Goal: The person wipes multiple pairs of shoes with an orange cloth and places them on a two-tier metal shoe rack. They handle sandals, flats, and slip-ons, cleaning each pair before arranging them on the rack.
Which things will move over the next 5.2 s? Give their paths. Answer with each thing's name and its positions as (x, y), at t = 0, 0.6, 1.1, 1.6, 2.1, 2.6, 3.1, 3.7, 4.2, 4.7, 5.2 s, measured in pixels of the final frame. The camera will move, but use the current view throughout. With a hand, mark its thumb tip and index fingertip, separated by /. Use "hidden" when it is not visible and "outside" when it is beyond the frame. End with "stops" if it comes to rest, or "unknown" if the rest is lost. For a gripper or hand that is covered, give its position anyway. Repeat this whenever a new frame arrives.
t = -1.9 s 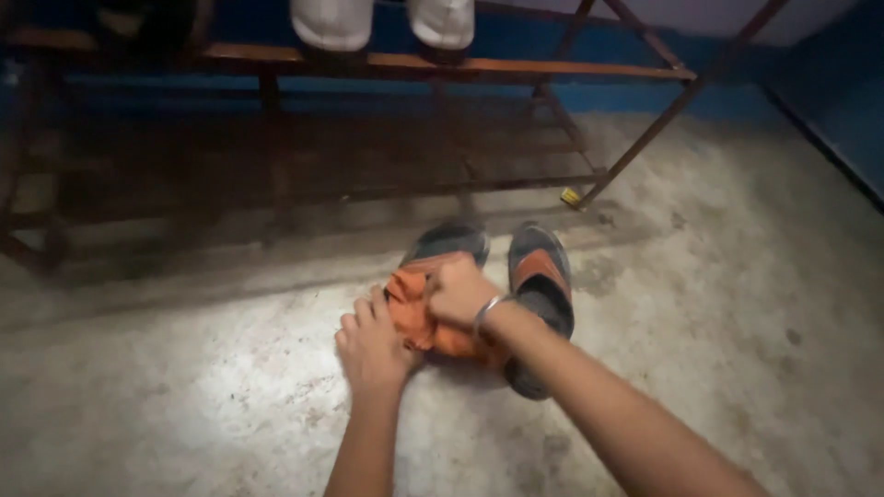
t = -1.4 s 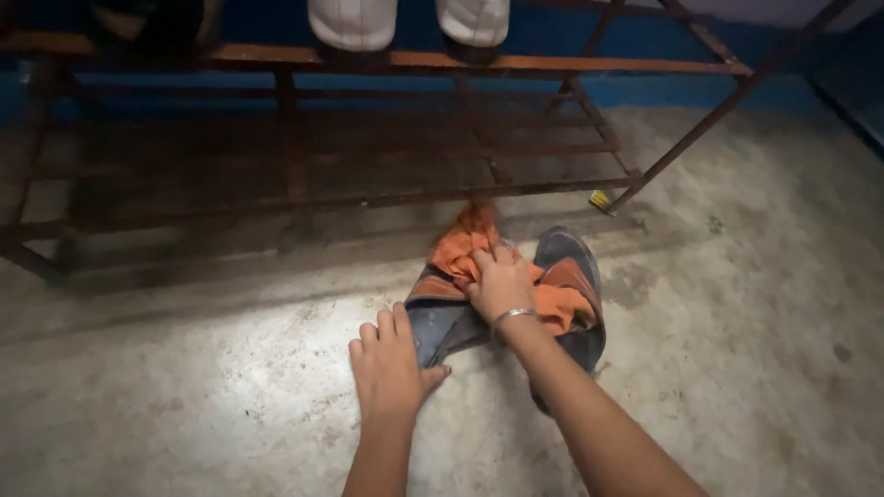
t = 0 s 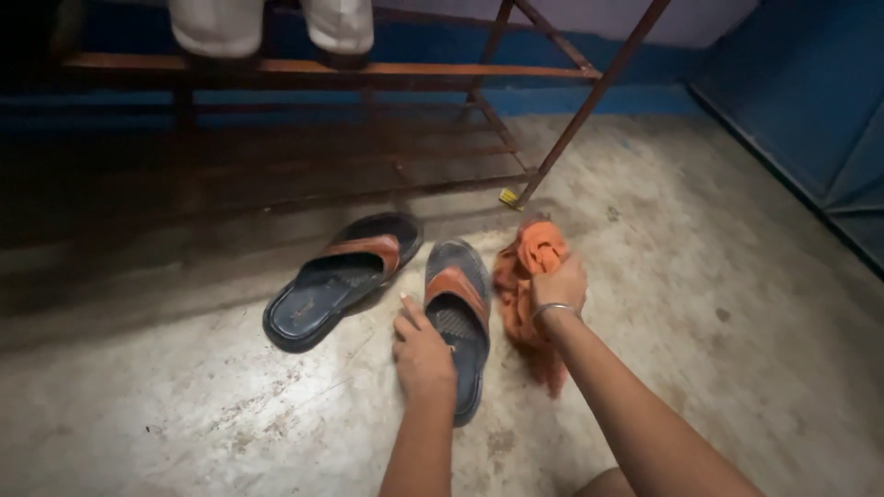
orange cloth: (533, 283) (540, 296) (540, 296) (540, 296) (540, 296) (540, 296) (540, 296) (530, 281) (500, 288) (496, 102) outside
black sandal with brown strap: (344, 279) (344, 268) (386, 256) (542, 42) outside outside outside outside stops
black sandal with brown strap: (457, 326) (447, 318) (496, 253) (753, 38) outside outside outside outside stops
left hand: (452, 349)/(399, 297) (330, 342)/(292, 280) (396, 309)/(366, 238) (582, 138)/(496, 39) outside outside (504, 20)/outside (532, 265)/(528, 221) (515, 282)/(523, 244) outside outside
right hand: (538, 267)/(565, 255) (401, 359)/(478, 298) (466, 277)/(516, 257) (685, 75)/(804, 14) (581, 5)/outside (509, 10)/outside (505, 13)/outside (530, 282)/(549, 247) (535, 274)/(532, 266) outside outside

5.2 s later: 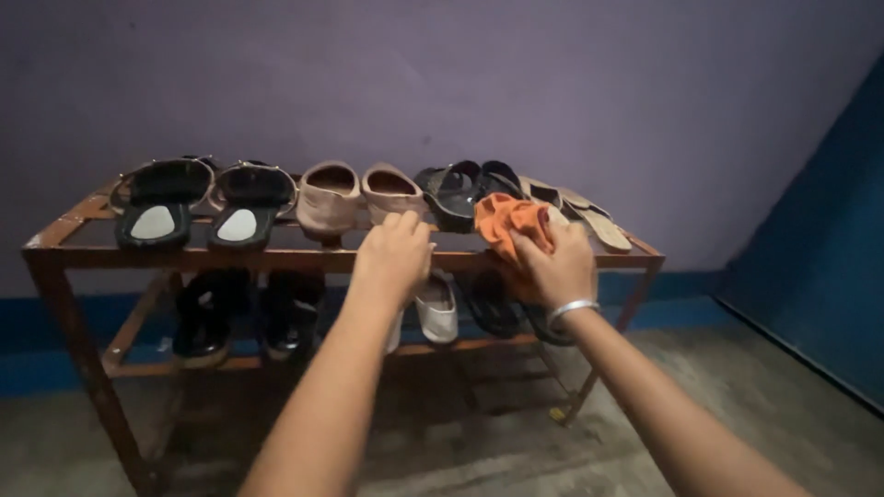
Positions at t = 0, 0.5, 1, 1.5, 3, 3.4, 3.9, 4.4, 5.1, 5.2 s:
orange cloth: (511, 235) (427, 234) (487, 240) (476, 261) (457, 281) (456, 261) (505, 272) (416, 275) (413, 276) (419, 281)
left hand: (434, 244)/(423, 233) (386, 260)/(384, 256) (390, 258)/(382, 255) (391, 260)/(382, 254) (377, 251)/(380, 254) (372, 254)/(376, 254) (374, 257)/(375, 258) stops
right hand: (513, 238)/(532, 228) (398, 268)/(425, 235) (473, 253)/(497, 245) (463, 257)/(489, 248) (449, 268)/(467, 255) (425, 252)/(451, 253) (485, 264)/(503, 253) (388, 245)/(417, 243) (381, 253)/(407, 247) (397, 273)/(420, 254)

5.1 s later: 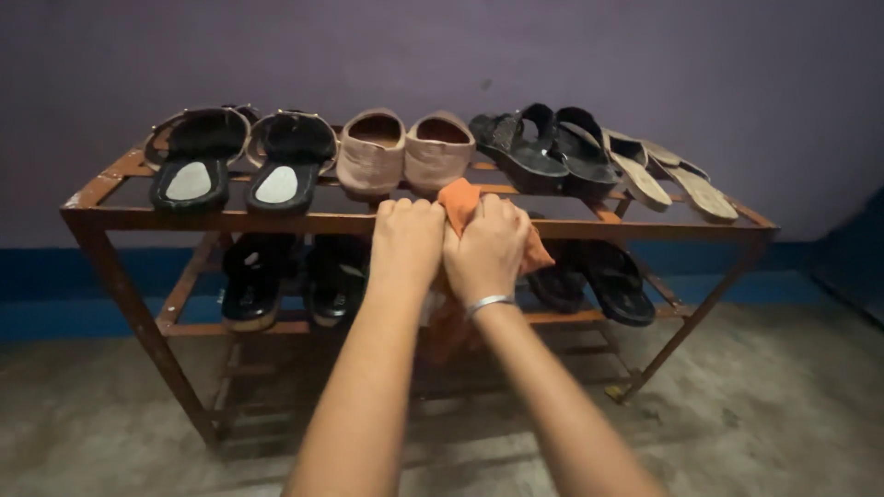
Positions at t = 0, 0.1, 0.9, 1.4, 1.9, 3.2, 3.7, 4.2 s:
orange cloth: (472, 237) (480, 243) (512, 247) (484, 232) (573, 234) (507, 243) (496, 243) (583, 242)
left hand: (431, 218)/(431, 219) (430, 220)/(432, 222) (429, 216)/(429, 217) (430, 219)/(432, 216) (431, 219)/(431, 216) (425, 235)/(431, 219) (440, 230)/(433, 219) (455, 235)/(433, 219)
right hand: (443, 214)/(473, 207) (460, 237)/(486, 215) (506, 237)/(521, 213) (438, 224)/(472, 210) (559, 235)/(574, 206) (492, 223)/(515, 225) (457, 210)/(477, 202) (571, 212)/(565, 201)

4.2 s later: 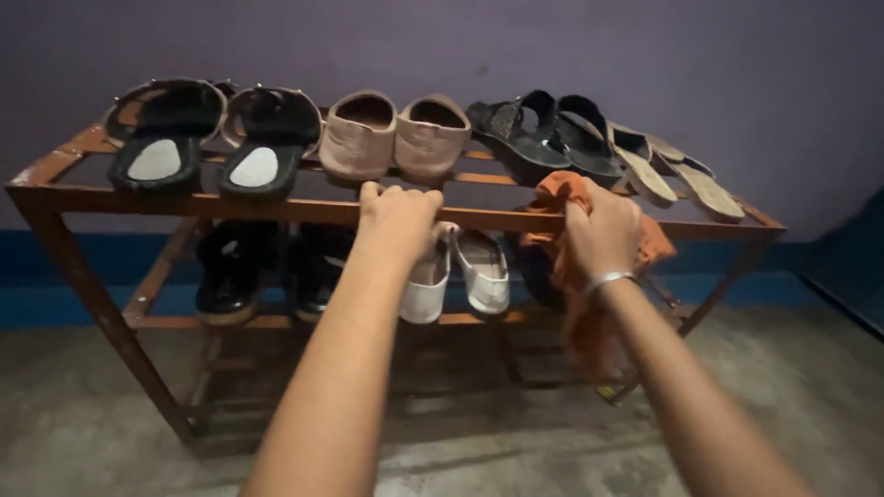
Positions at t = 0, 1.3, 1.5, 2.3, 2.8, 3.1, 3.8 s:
orange cloth: (583, 237) (542, 262) (565, 250) (554, 251) (503, 267) (551, 252) (545, 246)
right hand: (572, 207)/(565, 195) (519, 204)/(530, 209) (550, 202)/(557, 209) (548, 205)/(562, 211) (487, 208)/(498, 205) (544, 188)/(555, 204) (557, 192)/(571, 212)

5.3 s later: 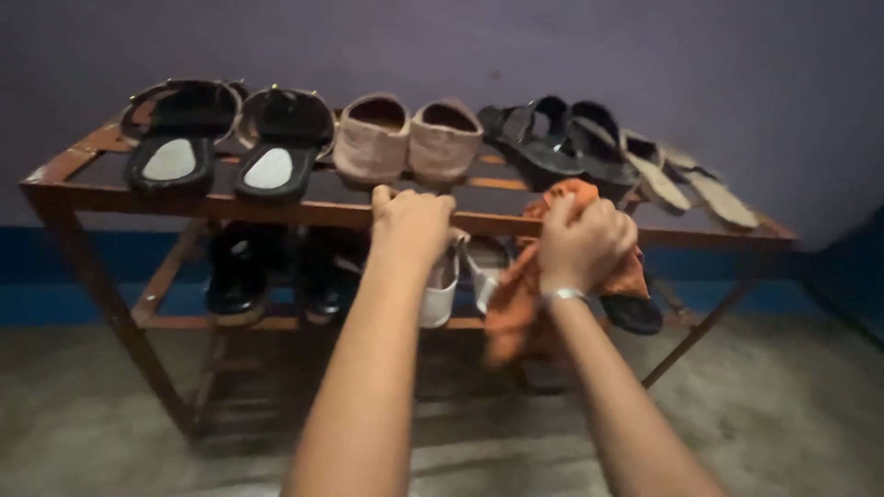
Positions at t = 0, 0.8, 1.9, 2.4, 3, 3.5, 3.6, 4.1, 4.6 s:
orange cloth: (555, 251) (511, 240) (593, 243) (494, 230) (491, 220) (592, 232) (566, 229) (587, 244) (492, 233)
left hand: (461, 237)/(442, 218) (453, 222)/(445, 215) (451, 291)/(459, 189) (451, 299)/(452, 193) (431, 289)/(447, 196) (426, 305)/(451, 191) (430, 302)/(457, 194) (409, 303)/(446, 193) (430, 281)/(454, 191)
right hand: (564, 193)/(576, 215) (487, 191)/(503, 208) (594, 238)/(602, 211) (477, 231)/(495, 201) (451, 219)/(500, 196) (588, 229)/(621, 210) (539, 216)/(568, 207) (600, 247)/(614, 216) (458, 227)/(500, 208)

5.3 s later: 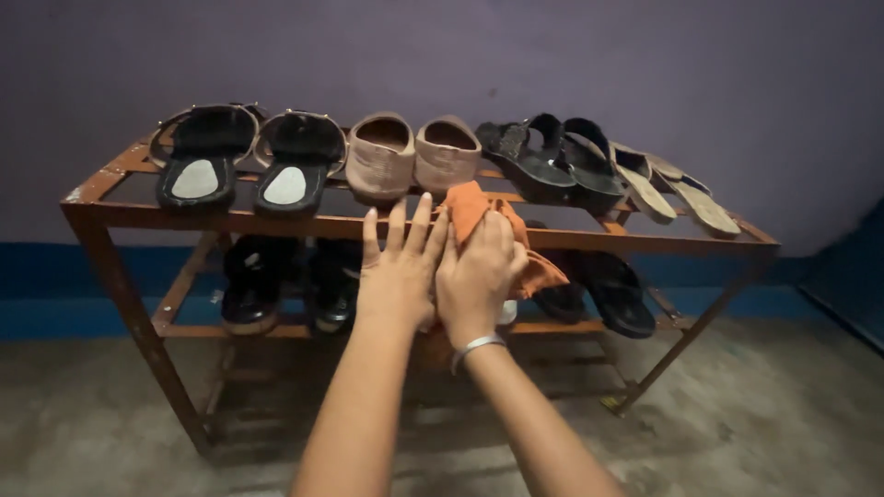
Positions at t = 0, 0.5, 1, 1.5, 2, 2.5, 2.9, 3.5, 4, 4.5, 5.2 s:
orange cloth: (486, 237) (578, 237) (564, 253) (482, 233) (576, 241) (534, 251) (484, 233) (619, 244) (582, 265) (478, 240) (476, 242)
left hand: (423, 294)/(444, 206) (414, 311)/(445, 208) (413, 305)/(441, 205) (428, 281)/(442, 205) (410, 307)/(448, 208) (414, 264)/(438, 207) (421, 274)/(439, 216) (412, 298)/(440, 204) (410, 294)/(440, 203) (421, 278)/(431, 206) (420, 271)/(426, 205)
right hand: (452, 233)/(490, 211) (548, 230)/(576, 224) (578, 267)/(585, 230) (449, 246)/(477, 214) (565, 262)/(592, 222) (561, 263)/(554, 239) (471, 280)/(475, 257) (617, 271)/(634, 236) (587, 281)/(591, 254) (450, 276)/(458, 227) (440, 270)/(457, 218)

